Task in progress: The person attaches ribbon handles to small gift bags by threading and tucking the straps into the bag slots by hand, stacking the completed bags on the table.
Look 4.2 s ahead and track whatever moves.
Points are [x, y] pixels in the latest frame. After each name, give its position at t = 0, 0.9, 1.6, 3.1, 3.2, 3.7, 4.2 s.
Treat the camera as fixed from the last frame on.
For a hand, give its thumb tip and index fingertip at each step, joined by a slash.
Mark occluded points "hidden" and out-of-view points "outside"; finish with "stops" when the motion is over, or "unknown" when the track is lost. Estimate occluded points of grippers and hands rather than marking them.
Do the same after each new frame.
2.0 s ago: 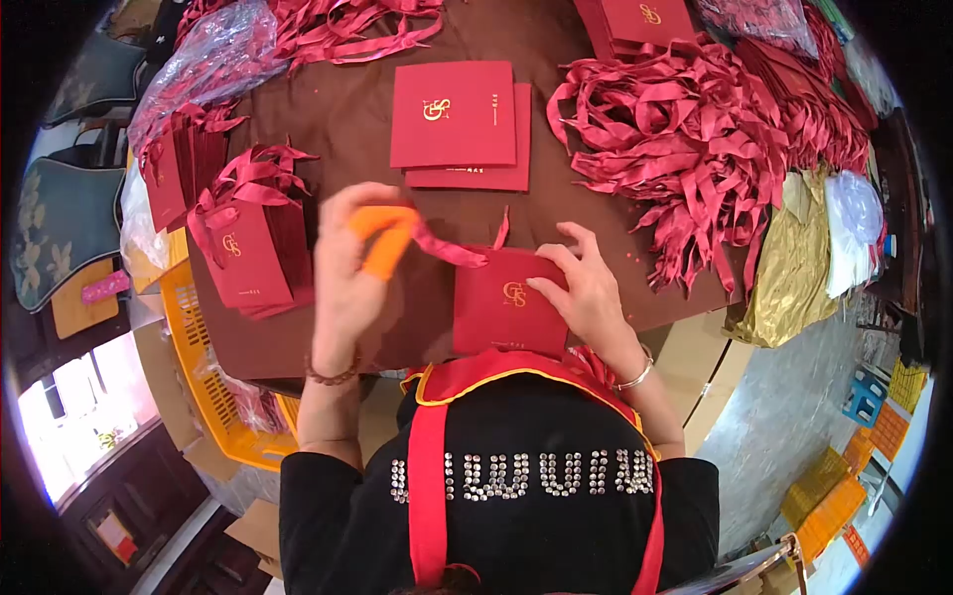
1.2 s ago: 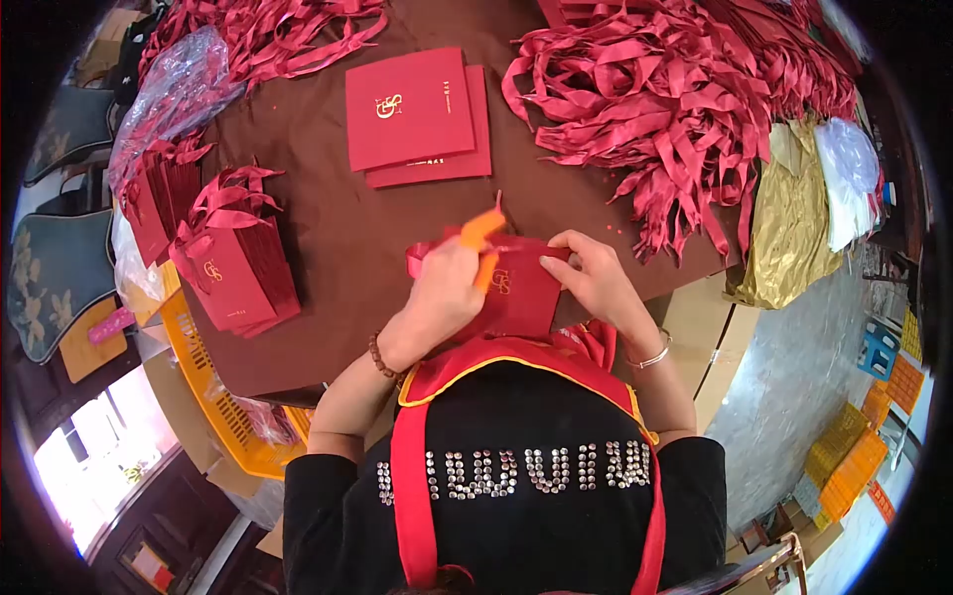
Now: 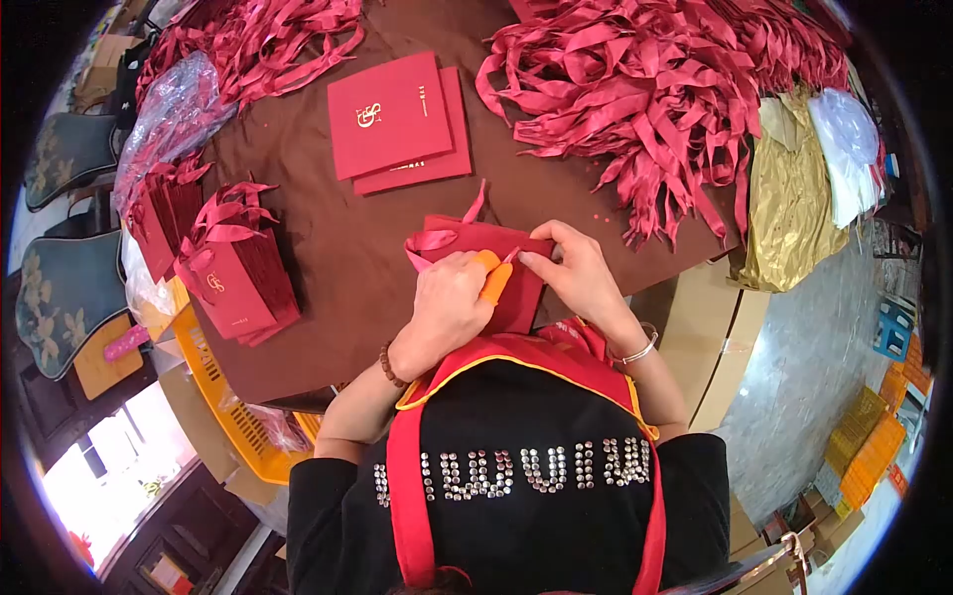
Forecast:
red gift bag with gold logo: [488, 278] [486, 277] [493, 277] [496, 286] [495, 290] [464, 301] [458, 298]
red satin ribbon: [420, 247] [418, 251] [411, 246] [396, 258] [395, 264] [429, 298] [432, 281]
left hand: [502, 272]/[492, 267] [500, 290]/[510, 272] [487, 267]/[489, 257] [489, 263]/[482, 243] [490, 267]/[484, 249] [473, 251]/[473, 248] [464, 210]/[464, 217]
right hand: [525, 256]/[533, 241] [527, 253]/[537, 238] [528, 256]/[536, 244] [527, 268]/[527, 256] [524, 268]/[521, 257] [499, 275]/[494, 260] [499, 277]/[498, 264]

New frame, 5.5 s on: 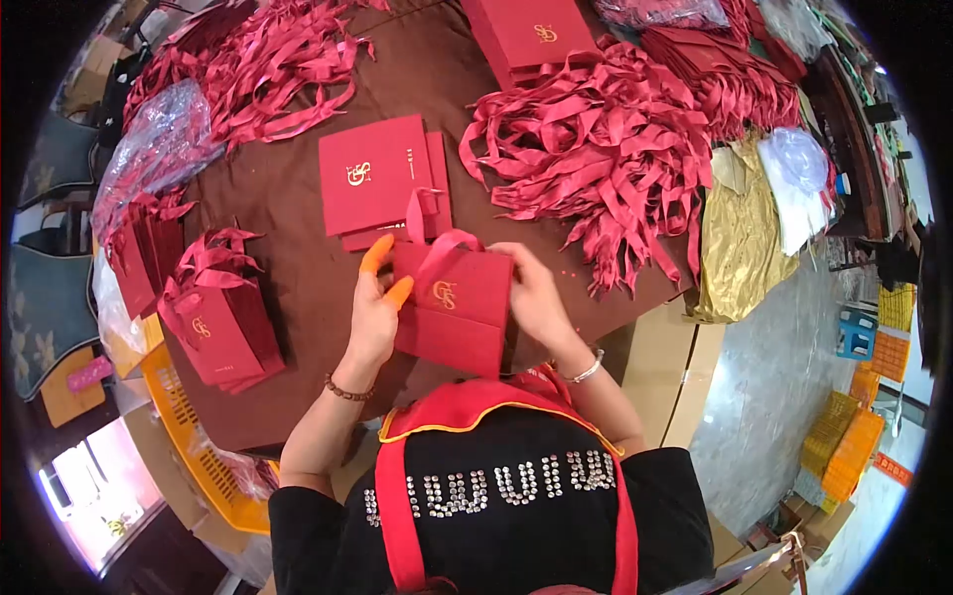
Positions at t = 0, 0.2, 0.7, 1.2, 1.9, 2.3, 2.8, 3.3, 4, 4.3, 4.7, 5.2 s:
red gift bag with gold logo: [451, 308] [459, 314] [474, 323] [463, 322] [463, 322] [463, 322] [463, 322] [463, 322] [446, 343] [465, 339] [467, 339] [469, 346]
red satin ribbon: [444, 245] [436, 249] [418, 250] [416, 247] [416, 247] [416, 247] [416, 247] [416, 247] [422, 262] stops
red satin ribbon: hidden hidden hidden [528, 270] [364, 281] [425, 296] [342, 314] [361, 332] [331, 316] [336, 319] [338, 318] [344, 316]
left hand: [409, 276]/[382, 234] [404, 302]/[389, 260] [463, 300]/[461, 255] [499, 253]/[500, 223] [368, 266]/[378, 222] [390, 364]/[407, 315] [438, 343]/[438, 315] [416, 360]/[427, 350] [410, 329]/[411, 315] [422, 322]/[423, 310] [430, 317]/[432, 304] [439, 310]/[438, 299]
right hand: [489, 270]/[488, 247] [538, 262]/[542, 243] [618, 213]/[632, 193] [520, 286]/[519, 275] [570, 250]/[581, 225] [453, 266]/[424, 274] [431, 328]/[408, 322] [402, 372]/[392, 373] [453, 312]/[452, 294] [457, 298]/[458, 289] [460, 299]/[459, 290] [461, 313]/[453, 295]

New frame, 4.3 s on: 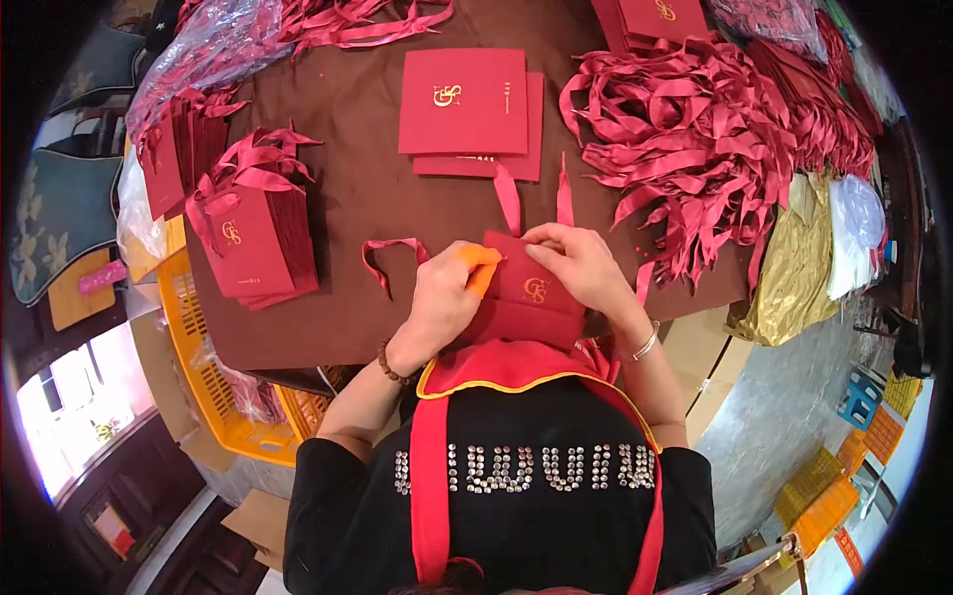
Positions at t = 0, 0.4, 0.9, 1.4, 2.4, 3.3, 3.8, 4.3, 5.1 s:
red gift bag with gold logo: [530, 295] [533, 295] [535, 303] [522, 311] [525, 293] [522, 292] [506, 293] [517, 291] [523, 298]
red satin ribbon: [508, 199] [508, 198] [508, 200] [523, 203] [539, 215] [524, 218] [510, 219] [522, 213] [514, 217]
red satin ribbon: [393, 245] [395, 245] [403, 243] [394, 238] [483, 262] [410, 272] [430, 254] [460, 246] [452, 250]
left hand: [489, 267]/[494, 254] [499, 263]/[504, 249] [511, 257]/[512, 246] [508, 259]/[513, 246] [473, 249]/[484, 189] [306, 309]/[342, 227] [375, 214]/[368, 196] [507, 276]/[516, 254] [520, 290]/[521, 279]
right hand: [532, 249]/[533, 240] [535, 251]/[533, 241] [534, 266]/[528, 245] [531, 278]/[535, 262] [542, 263]/[548, 233] [576, 267]/[586, 235] [554, 277]/[566, 257] [566, 267]/[564, 263] [558, 282]/[563, 261]

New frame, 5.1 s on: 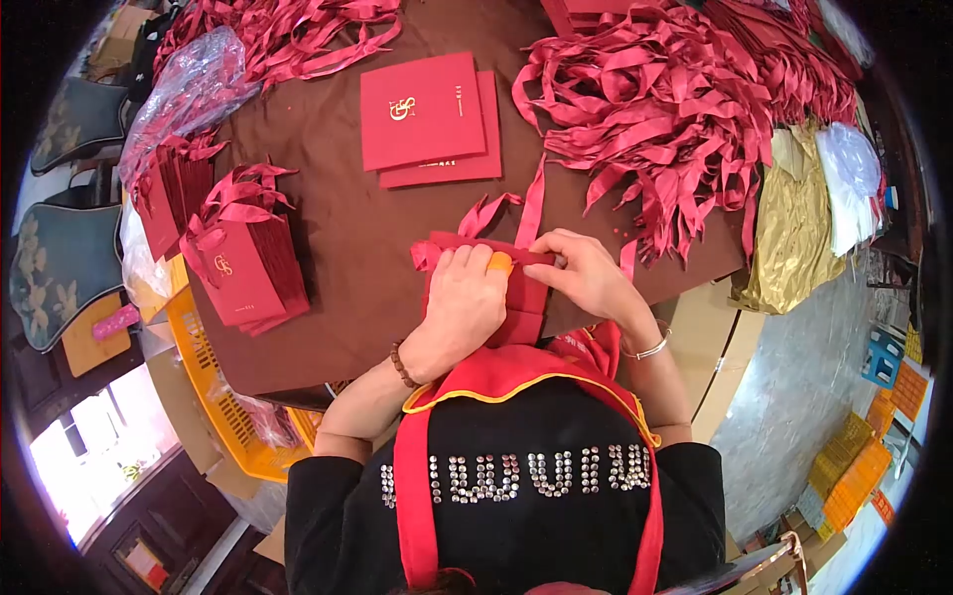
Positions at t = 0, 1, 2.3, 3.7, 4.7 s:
red gift bag with gold logo: [499, 295] [499, 306] [462, 308] [448, 311] [466, 255]
red satin ribbon: [481, 216] [473, 218] [437, 259] [419, 238] [442, 171]
red satin ribbon: [423, 256] [410, 264] [441, 328] [450, 271] [468, 214]
left hand: [495, 287]/[495, 275] [500, 284]/[497, 269] [462, 188]/[471, 184] [472, 134]/[469, 131] [430, 279]/[407, 224]
right hand: [532, 273]/[536, 252] [532, 289]/[527, 270] [509, 303]/[509, 291] [483, 311]/[493, 234] [502, 220]/[513, 193]

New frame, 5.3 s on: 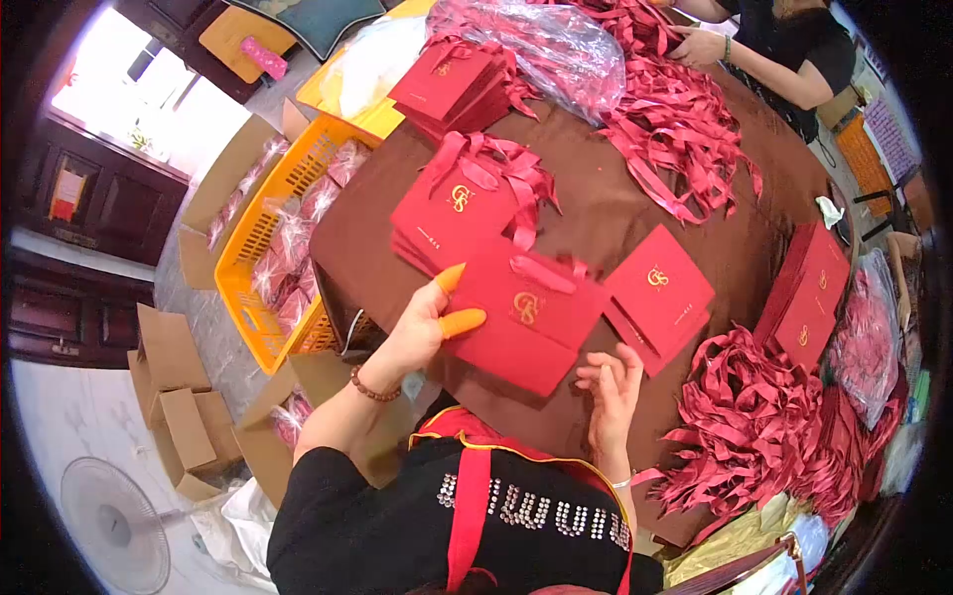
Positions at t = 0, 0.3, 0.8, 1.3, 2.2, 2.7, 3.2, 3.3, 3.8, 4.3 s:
red gift bag with gold logo: [521, 315] [519, 331] [412, 300] [447, 193] [451, 205] stops
red gift bag with gold logo: [658, 286] [658, 286] [658, 286] [658, 286] [672, 294] [591, 445] [606, 435] [609, 438] [598, 437] [596, 433]
red satin ribbon: [573, 268] [529, 254] [426, 228] [500, 148] hidden hidden hidden hidden hidden hidden
red satin ribbon: [542, 275] [537, 292] [417, 256] [476, 159] hidden hidden hidden hidden hidden hidden
red satin ribbon: hidden hidden hidden hidden hidden [704, 449] [686, 405] [635, 372] [558, 302] [566, 300]
left hand: [482, 317]/[484, 265] [480, 328]/[488, 277] [369, 303]/[365, 248] [495, 231]/[478, 193] [640, 289]/[643, 262] [685, 441]/[710, 437] [666, 381]/[686, 381] [605, 348]/[626, 346] [627, 376]/[645, 368] [610, 352]/[615, 354]
right hand: [606, 369]/[617, 345] [576, 383]/[581, 370] [650, 375]/[655, 366] [652, 383]/[657, 374] [655, 381]/[681, 359] [631, 433]/[645, 422] [635, 437]/[654, 422] [643, 439]/[660, 424] [640, 438]/[656, 425] [620, 417]/[641, 403]

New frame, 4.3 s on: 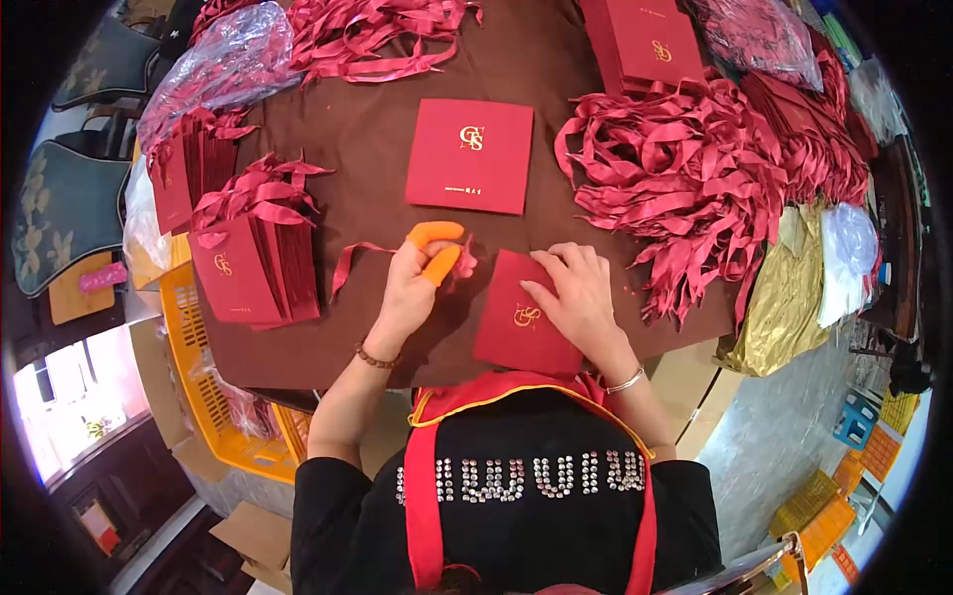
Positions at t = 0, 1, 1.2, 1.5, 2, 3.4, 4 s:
red gift bag with gold logo: [530, 315] [538, 330] [539, 334] [543, 337] [550, 322] [531, 334] [533, 333]
red satin ribbon: [365, 248] [374, 259] [374, 258] [381, 263] [391, 271] [371, 260] [386, 274]
left hand: [450, 247]/[460, 243] [472, 276]/[484, 261] [473, 279]/[483, 261] [497, 293]/[499, 276] [499, 291]/[506, 273] [473, 291]/[486, 260] [493, 303]/[503, 286]
right hand: [531, 286]/[539, 256] [543, 292]/[550, 291] [548, 287]/[547, 278] [561, 279]/[549, 264] [584, 303]/[585, 287] [545, 294]/[545, 281] [538, 297]/[534, 290]

